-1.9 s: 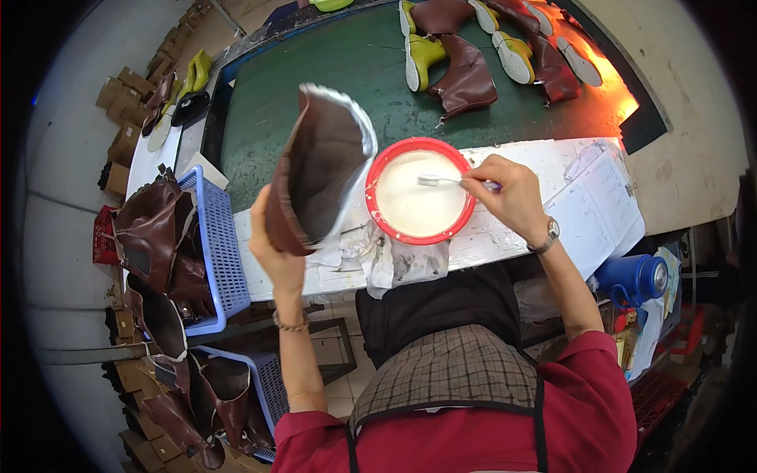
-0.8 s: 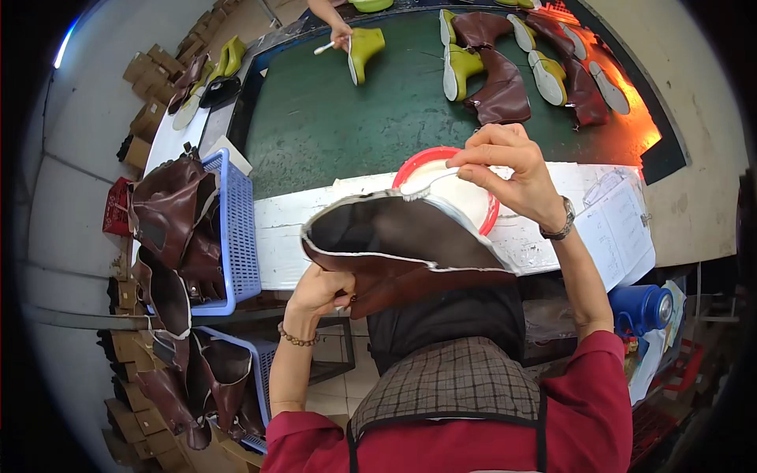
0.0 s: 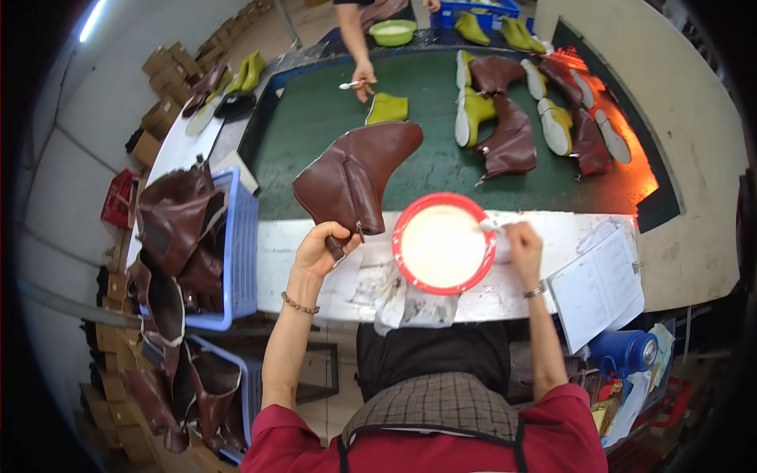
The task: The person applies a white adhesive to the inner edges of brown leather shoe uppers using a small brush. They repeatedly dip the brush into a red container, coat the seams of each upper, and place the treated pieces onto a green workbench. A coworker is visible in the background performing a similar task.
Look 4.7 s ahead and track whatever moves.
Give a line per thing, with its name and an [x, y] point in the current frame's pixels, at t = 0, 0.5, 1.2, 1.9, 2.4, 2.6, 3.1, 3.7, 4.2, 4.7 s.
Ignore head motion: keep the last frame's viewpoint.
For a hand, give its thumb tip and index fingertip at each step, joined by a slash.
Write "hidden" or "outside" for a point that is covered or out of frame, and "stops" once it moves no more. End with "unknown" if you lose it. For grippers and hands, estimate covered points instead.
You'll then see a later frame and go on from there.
white and purple toothbrush: [497, 228] [489, 232] [502, 213] [498, 224] [486, 247] [482, 250] [465, 236] [508, 260] [496, 264] [484, 267]
brown leather shoe upper: [355, 175] [401, 105] [432, 107] stops
brown leather shoe upper: [150, 400] [150, 400] [150, 400] [247, 319] [320, 281] [312, 283] [371, 309] [397, 315] [402, 309] [393, 325]
left hand: [344, 228]/[347, 225] [392, 122]/[392, 122] [132, 399]/[123, 410] [219, 327]/[203, 313] [334, 274]/[290, 236] [309, 263]/[292, 243] [354, 292]/[360, 280] [394, 299]/[395, 285] [383, 284]/[391, 276] [373, 301]/[377, 298]
right hand: [512, 227]/[509, 232] [502, 231]/[495, 231] [520, 217]/[518, 210] [514, 229]/[508, 233] [500, 246]/[504, 241] [499, 249]/[505, 243] [488, 238]/[489, 229] [412, 301]/[423, 242] [474, 278]/[470, 261] [498, 269]/[495, 257]

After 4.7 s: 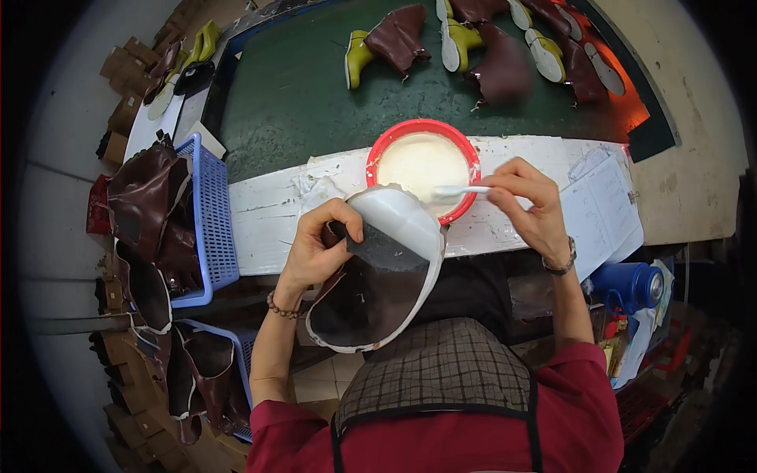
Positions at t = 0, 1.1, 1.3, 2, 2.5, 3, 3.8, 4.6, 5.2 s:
white and purple toothbrush: [471, 189] [449, 195] [473, 169] [440, 148] [483, 181] [425, 175] [432, 179] [368, 193] [329, 227]
brown leather shoe upper: [378, 267] [366, 253] [376, 237] [388, 248] [371, 247] [374, 264] [359, 248] [300, 179] [310, 199]
left hand: [351, 242]/[354, 237] [335, 225]/[320, 219] [361, 208]/[335, 149] [388, 208]/[387, 194] [368, 206]/[369, 197] [386, 219]/[389, 209] [365, 204]/[370, 186] [256, 142]/[262, 133] [352, 241]/[272, 197]
right hand: [487, 193]/[482, 180] [465, 196]/[460, 178] [445, 227]/[449, 150] [411, 200]/[421, 139] [494, 181]/[497, 176] [445, 178]/[442, 166] [447, 182]/[445, 174] [353, 234]/[353, 193] [337, 232]/[318, 218]

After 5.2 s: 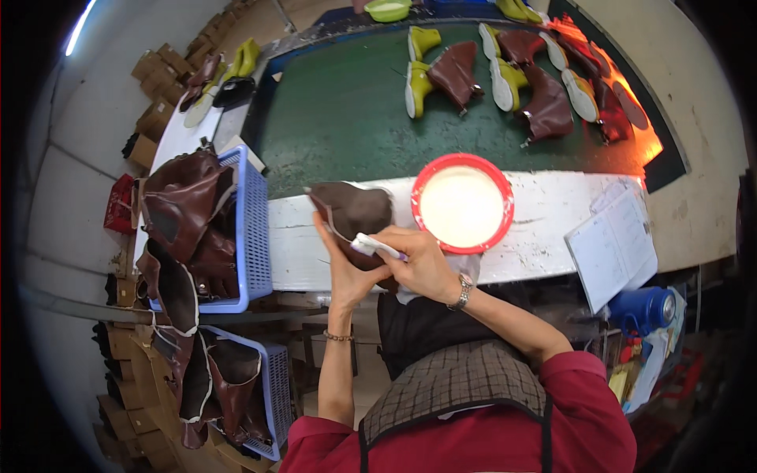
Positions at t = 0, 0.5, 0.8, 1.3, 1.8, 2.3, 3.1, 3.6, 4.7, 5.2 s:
white and purple toothbrush: [381, 247] [502, 204] [505, 196] [503, 206] [507, 203] [514, 198] [487, 234] [509, 210] [452, 158] [423, 157]
brown leather shoe upper: [352, 222] [347, 212] [391, 216] [395, 212] [399, 212] [402, 208] [364, 141] [363, 184] [415, 254] [414, 252]
left hand: [393, 264]/[317, 217] [388, 277]/[305, 233] [390, 301]/[341, 243] [389, 293]/[336, 250] [384, 287]/[339, 237] [394, 290]/[336, 251] [389, 223]/[345, 205] [356, 268]/[313, 196] [366, 267]/[355, 200] [363, 261]/[364, 196]
right hand: [383, 253]/[366, 239] [501, 215]/[507, 202] [514, 203]/[512, 197] [511, 204]/[512, 196] [517, 209]/[518, 205] [518, 199]/[518, 185] [498, 242]/[499, 224] [518, 210]/[518, 207] [471, 161]/[467, 150] [444, 155]/[437, 144]

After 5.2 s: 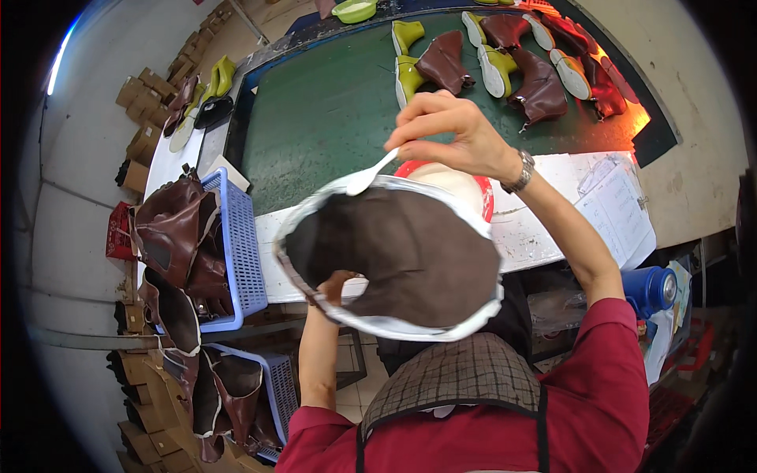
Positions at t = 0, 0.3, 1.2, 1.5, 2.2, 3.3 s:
white and purple toothbrush: [381, 164] [419, 172] [487, 182] [489, 189] [501, 198] [501, 198]
brown leather shoe upper: [445, 63] [445, 63] [445, 63] [445, 63] [458, 45] [481, 31]
brown leather shoe upper: [390, 258] [336, 249] [292, 183] [296, 150] [274, 200] [477, 107]
left hand: [341, 271]/[340, 205] [286, 289]/[304, 226] [256, 253]/[292, 195] [263, 205]/[290, 156] [244, 258]/[272, 207] [411, 206]/[410, 191]
right hand: [405, 159]/[396, 148] [436, 179]/[431, 165] [491, 179]/[491, 179] [502, 185]/[503, 181] [454, 102]/[458, 87] [543, 214]/[545, 216]

